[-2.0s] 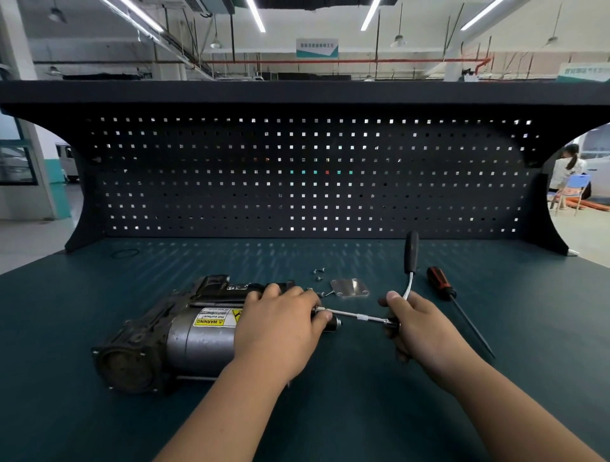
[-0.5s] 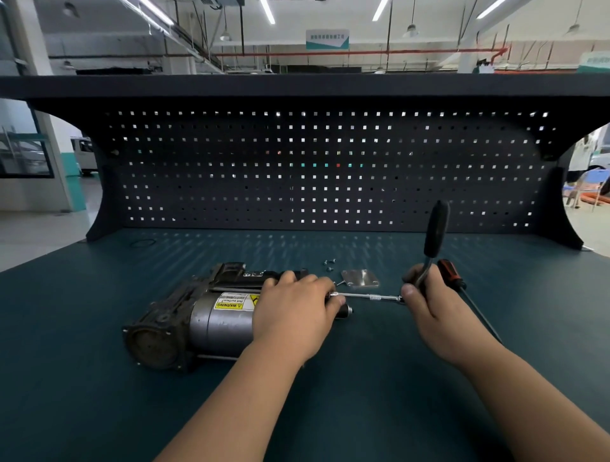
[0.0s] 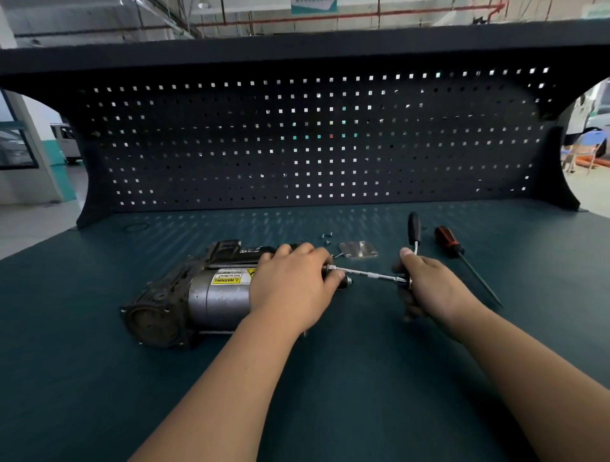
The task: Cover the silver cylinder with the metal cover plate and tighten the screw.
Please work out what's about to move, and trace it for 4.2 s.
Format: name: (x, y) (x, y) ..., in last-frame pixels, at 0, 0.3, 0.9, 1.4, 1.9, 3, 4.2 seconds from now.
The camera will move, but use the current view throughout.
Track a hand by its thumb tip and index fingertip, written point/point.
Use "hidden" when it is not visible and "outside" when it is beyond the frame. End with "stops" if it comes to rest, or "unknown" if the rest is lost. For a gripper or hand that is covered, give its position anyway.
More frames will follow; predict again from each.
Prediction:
ratchet wrench with black handle and extension bar: (415, 251) (420, 233) (407, 240) (418, 232) (406, 243) (423, 237) (423, 234)
right hand: (398, 247)/(389, 273) (400, 247)/(403, 254) (403, 237)/(386, 266) (398, 246)/(400, 252) (396, 236)/(389, 257) (399, 246)/(398, 265) (399, 247)/(390, 251)

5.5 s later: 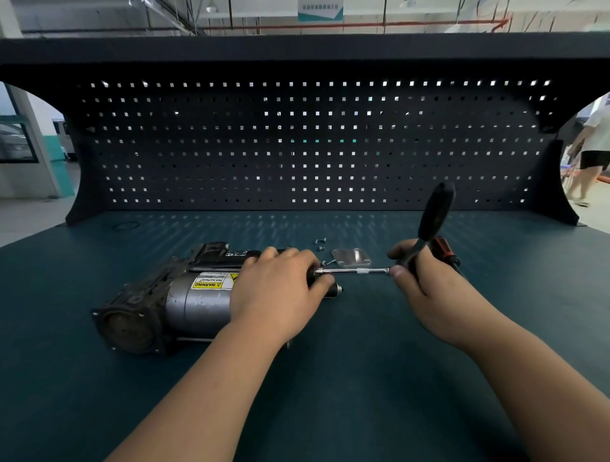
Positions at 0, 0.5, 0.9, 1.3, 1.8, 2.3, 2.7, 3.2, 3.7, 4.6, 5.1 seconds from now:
ratchet wrench with black handle and extension bar: (416, 250) (408, 242) (404, 249) (411, 238) (416, 242) (403, 244) (414, 244) (400, 245) (401, 249) (392, 253) (405, 248)
left hand: (331, 267)/(316, 256) (311, 272)/(303, 251) (331, 267)/(319, 261) (330, 267)/(316, 260) (331, 269)/(316, 262) (331, 269)/(315, 266) (330, 268)/(315, 267) (332, 272)/(318, 262) (334, 271)/(314, 269) stops
right hand: (390, 267)/(388, 262) (395, 241)/(382, 271) (391, 253)/(378, 276) (390, 263)/(379, 254) (392, 262)/(383, 262) (392, 248)/(380, 275) (392, 263)/(388, 264) (393, 246)/(381, 272) (385, 253)/(384, 276) (385, 253)/(380, 278) (388, 250)/(387, 277)

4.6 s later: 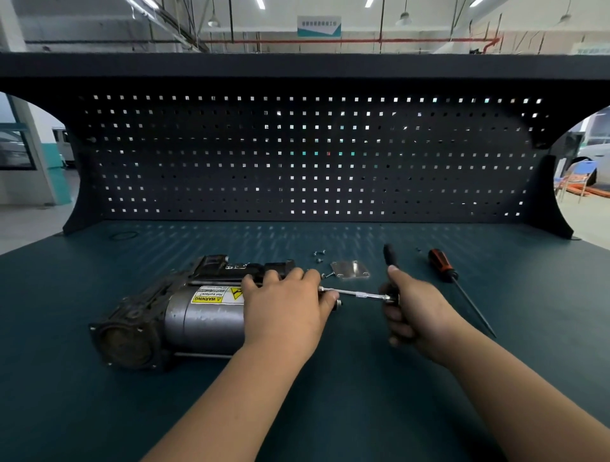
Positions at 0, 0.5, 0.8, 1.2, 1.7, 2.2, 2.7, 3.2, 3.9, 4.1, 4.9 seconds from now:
ratchet wrench with black handle and extension bar: (392, 268) (404, 262) (413, 259) (404, 257) (402, 263) (413, 254) (413, 256) (400, 266) (416, 285) (412, 266) (410, 251)
right hand: (385, 267)/(380, 292) (387, 265)/(387, 291) (389, 277)/(391, 280) (388, 252)/(379, 279) (387, 261)/(379, 287) (389, 270)/(385, 267) (391, 273)/(387, 277) (388, 265)/(376, 294) (384, 289)/(370, 276) (385, 281)/(380, 272) (389, 271)/(381, 265)

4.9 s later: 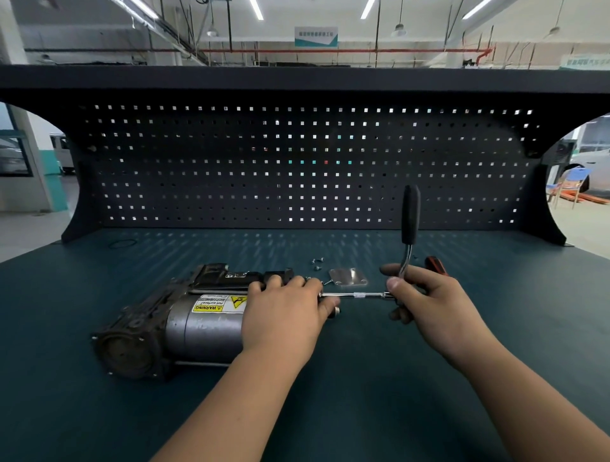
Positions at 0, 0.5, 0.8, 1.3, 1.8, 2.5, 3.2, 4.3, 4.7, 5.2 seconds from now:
ratchet wrench with black handle and extension bar: (406, 260) (408, 265) (400, 272) (407, 267) (406, 262) (415, 287) (402, 271) (401, 268) (408, 288) (403, 261)
right hand: (386, 279)/(378, 274) (385, 281)/(380, 294) (390, 270)/(378, 298) (382, 285)/(376, 275) (387, 276)/(386, 294) (383, 300)/(378, 288) (386, 277)/(379, 289) (386, 281)/(376, 287) (383, 296)/(380, 287) (387, 275)/(383, 291)

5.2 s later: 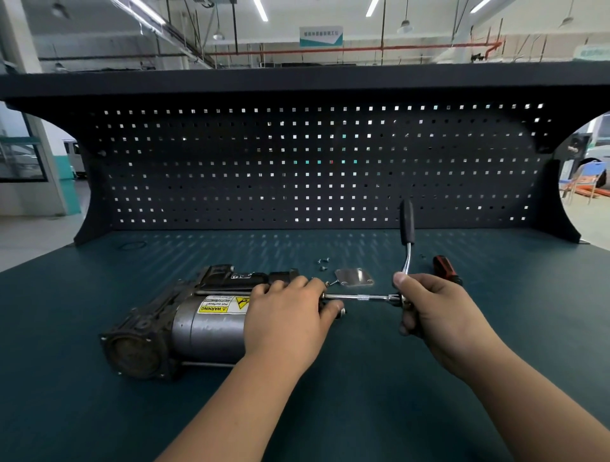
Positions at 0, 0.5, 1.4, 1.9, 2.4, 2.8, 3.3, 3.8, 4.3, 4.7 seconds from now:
ratchet wrench with black handle and extension bar: (408, 261) (412, 272) (414, 271) (417, 278) (409, 262) (416, 292) (412, 263) (409, 305) (414, 272) (412, 274)
right hand: (392, 275)/(389, 292) (386, 286)/(383, 270) (387, 289)/(382, 277) (383, 272)/(379, 288) (374, 263)/(371, 295) (376, 277)/(373, 287) (375, 272)/(367, 302) (370, 292)/(362, 285) (376, 281)/(376, 301) (371, 292)/(378, 314)

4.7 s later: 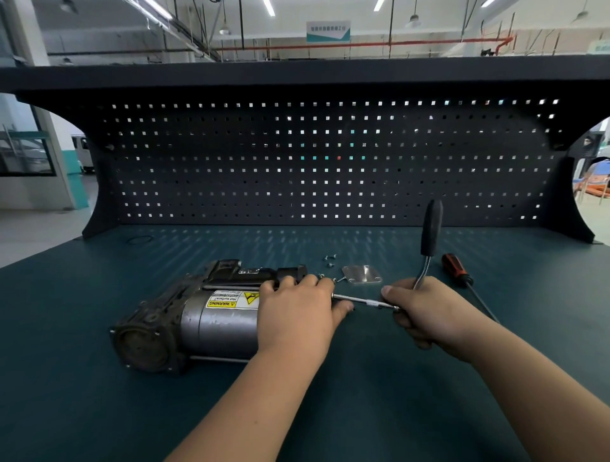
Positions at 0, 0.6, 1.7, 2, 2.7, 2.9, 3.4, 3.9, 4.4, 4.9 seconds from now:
ratchet wrench with black handle and extension bar: (423, 271) (418, 294) (416, 289) (420, 268) (417, 287) (417, 286) (417, 263) (414, 288) (416, 257) (414, 262)
left hand: (347, 296)/(322, 289) (346, 290)/(327, 284) (344, 286)/(322, 284) (348, 293)/(323, 284) (343, 284)/(323, 284) (344, 287)/(324, 283) (345, 290)/(323, 284) (341, 283)/(323, 283) (346, 299)/(325, 286) (341, 295)/(320, 290)
right hand: (380, 290)/(388, 311) (380, 275)/(389, 292) (378, 273)/(373, 278) (376, 257)/(374, 287) (369, 285)/(373, 278) (370, 281)/(375, 288) (373, 266)/(373, 294) (366, 285)/(371, 278) (366, 270)/(370, 294) (372, 273)/(374, 299)

